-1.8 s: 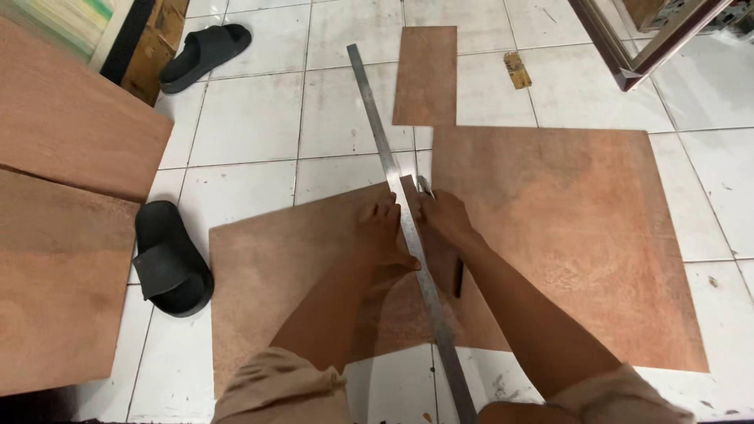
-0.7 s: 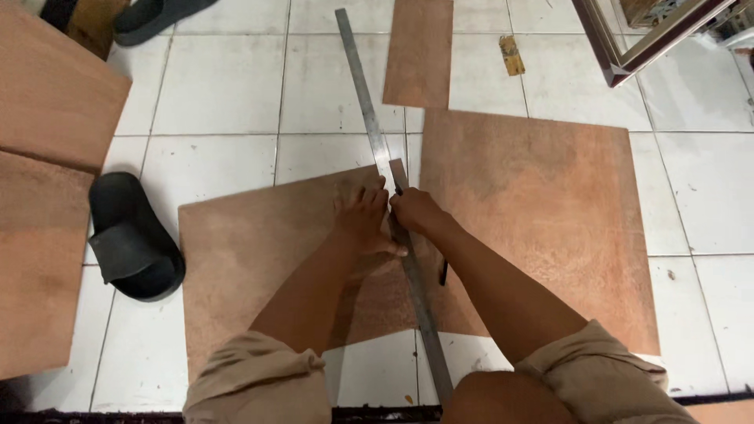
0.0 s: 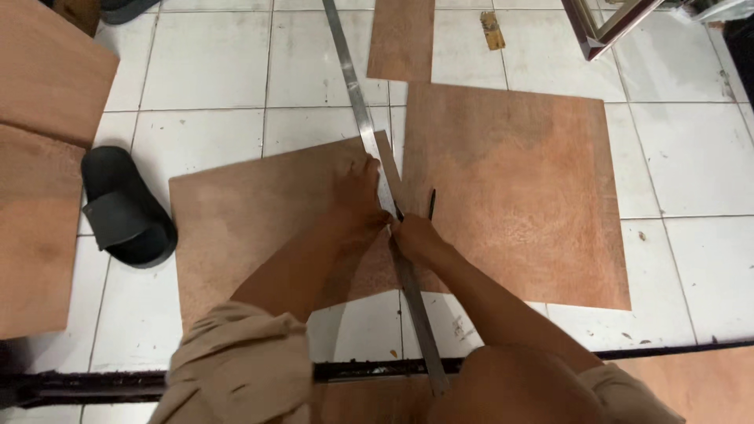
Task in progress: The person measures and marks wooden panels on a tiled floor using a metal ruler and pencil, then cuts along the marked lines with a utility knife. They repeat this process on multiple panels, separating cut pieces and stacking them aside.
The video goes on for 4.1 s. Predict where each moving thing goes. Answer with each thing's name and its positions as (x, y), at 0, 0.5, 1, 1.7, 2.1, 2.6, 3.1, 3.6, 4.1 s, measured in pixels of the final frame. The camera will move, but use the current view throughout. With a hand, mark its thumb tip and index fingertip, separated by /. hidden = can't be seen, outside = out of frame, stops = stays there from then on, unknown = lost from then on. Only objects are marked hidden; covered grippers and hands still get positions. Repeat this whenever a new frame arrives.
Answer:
long metal ruler: (386, 198) (385, 200) (387, 202) (371, 179) (434, 141) (427, 140) (443, 146) stops
utility knife: (399, 217) (401, 226) (418, 287) (433, 313) (519, 224) (471, 168) (478, 196) (492, 253) (492, 253)
rectangular brown plywood panel: (283, 230) (283, 230) (283, 230) (283, 230) (298, 227) (289, 231) (299, 218) (301, 155) (305, 148)
left hand: (392, 220)/(379, 176) (399, 246)/(379, 199) (399, 246)/(380, 198) (354, 222)/(350, 205) (235, 201)/(214, 179) (224, 221)/(170, 219) (178, 214)/(160, 227) (129, 129)/(140, 163) (146, 128)/(149, 145)
right hand: (390, 226)/(401, 241) (396, 227)/(400, 244) (409, 284)/(418, 308) (415, 336)/(436, 314) (501, 245)/(525, 242) (445, 175)/(475, 155) (410, 192)/(412, 193) (424, 90)/(392, 110) (442, 127)/(436, 123)

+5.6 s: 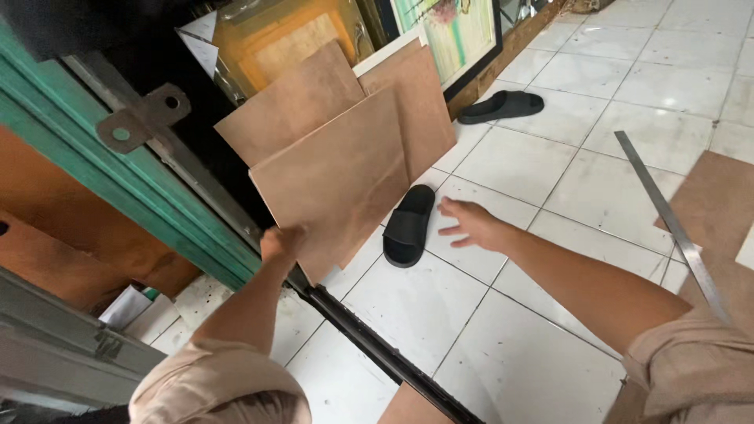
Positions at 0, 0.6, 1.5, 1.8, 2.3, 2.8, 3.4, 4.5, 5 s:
square reddish plywood panel: (707, 259) (707, 259) outside (696, 383) (688, 391) stops
thin plywood strip: hidden hidden outside outside (648, 293) (663, 231) (661, 252) (655, 252) (651, 246)
left hand: (304, 231)/(289, 236) (379, 281)/(362, 290) (624, 351)/(641, 317) (558, 316)/(577, 292) (606, 274)/(609, 271) (616, 247)/(592, 269) (623, 265)/(600, 276) (645, 252)/(614, 264) (642, 235)/(656, 254)
right hand: (442, 196)/(442, 205) (652, 311)/(666, 307) (692, 373)/(715, 351) (663, 393)/(691, 368) (656, 316)/(657, 295) (701, 246)/(664, 265) (667, 227)/(673, 249) (676, 233)/(672, 220) (700, 227)/(692, 216)

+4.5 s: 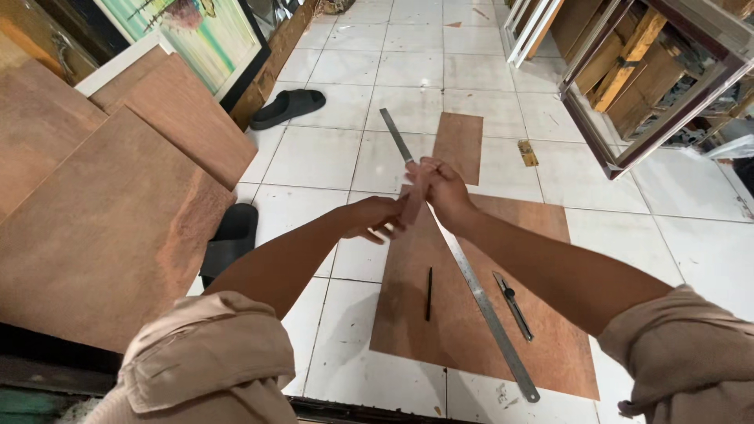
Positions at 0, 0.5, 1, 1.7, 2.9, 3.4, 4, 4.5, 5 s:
long metal ruler: (454, 245) (454, 245) (454, 245) (454, 245) (448, 241) (446, 247) (446, 298) (529, 328) (524, 324)
utility knife: (514, 306) (514, 306) (514, 306) (514, 306) (514, 306) (514, 306) (514, 306) (514, 306) (508, 269)
black pencil: (429, 293) (429, 293) (429, 293) (429, 293) (429, 293) (422, 298) (405, 329) (385, 260) (411, 262)
square reddish plywood panel: (483, 286) (483, 286) (483, 286) (483, 286) (483, 286) (483, 286) (479, 267) (474, 254) (474, 254)
thin plywood strip: (416, 194) (415, 191) (403, 204) (396, 193) hidden (272, 265) stops
left hand: (411, 197)/(402, 214) (409, 185)/(423, 195) (395, 215)/(401, 219) (387, 194)/(380, 198) (303, 243)/(297, 227) (419, 291)/(426, 292) (383, 311)/(401, 319) (363, 257)/(374, 255) (399, 271)/(401, 254)
right hand: (423, 176)/(419, 166) (440, 165)/(434, 159) (413, 211)/(404, 205) (422, 197)/(428, 200) (447, 257)/(460, 245) (450, 257)/(455, 258) (559, 346)/(557, 339) (600, 352)/(620, 345) (499, 274)/(510, 265)

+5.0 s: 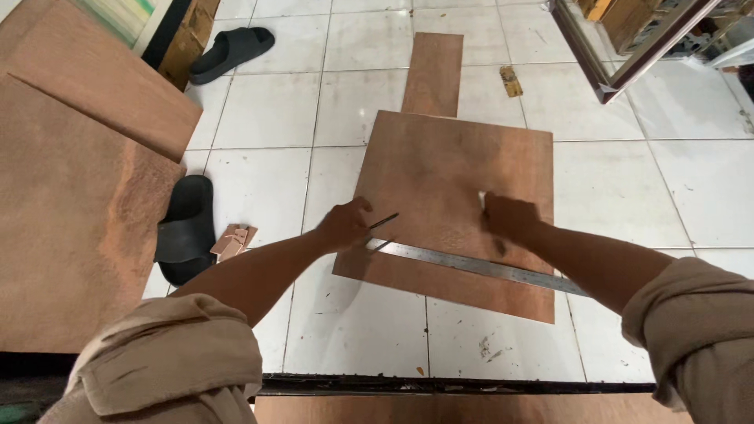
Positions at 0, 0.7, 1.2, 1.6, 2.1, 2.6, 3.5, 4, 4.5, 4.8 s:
long metal ruler: (507, 272) (505, 269) (515, 281) (534, 278) (549, 280) (552, 285) (542, 276) hidden hidden hidden
utility knife: (488, 217) (503, 203) (502, 203) (502, 203) (502, 203) (502, 203) (502, 203) (502, 203) hidden hidden
black pencil: (381, 223) (514, 228) (544, 280) (550, 273) (520, 266) (531, 274) (437, 174) (435, 165) (443, 121) (448, 99)
left hand: (369, 232)/(371, 213) (361, 227)/(348, 219) (346, 252)/(330, 245) (366, 247)/(337, 248) (371, 246)/(339, 249) (368, 244)/(339, 249) (414, 190)/(408, 169) (413, 179)/(409, 144) unknown
right hand: (479, 223)/(491, 211) (490, 222)/(490, 223) (543, 295)/(529, 280) (549, 288)/(539, 274) (507, 279)/(505, 266) (507, 277)/(515, 271) (428, 173)/(427, 162) (429, 174)/(426, 157) (426, 168)/(432, 155) (436, 114)/(441, 95)

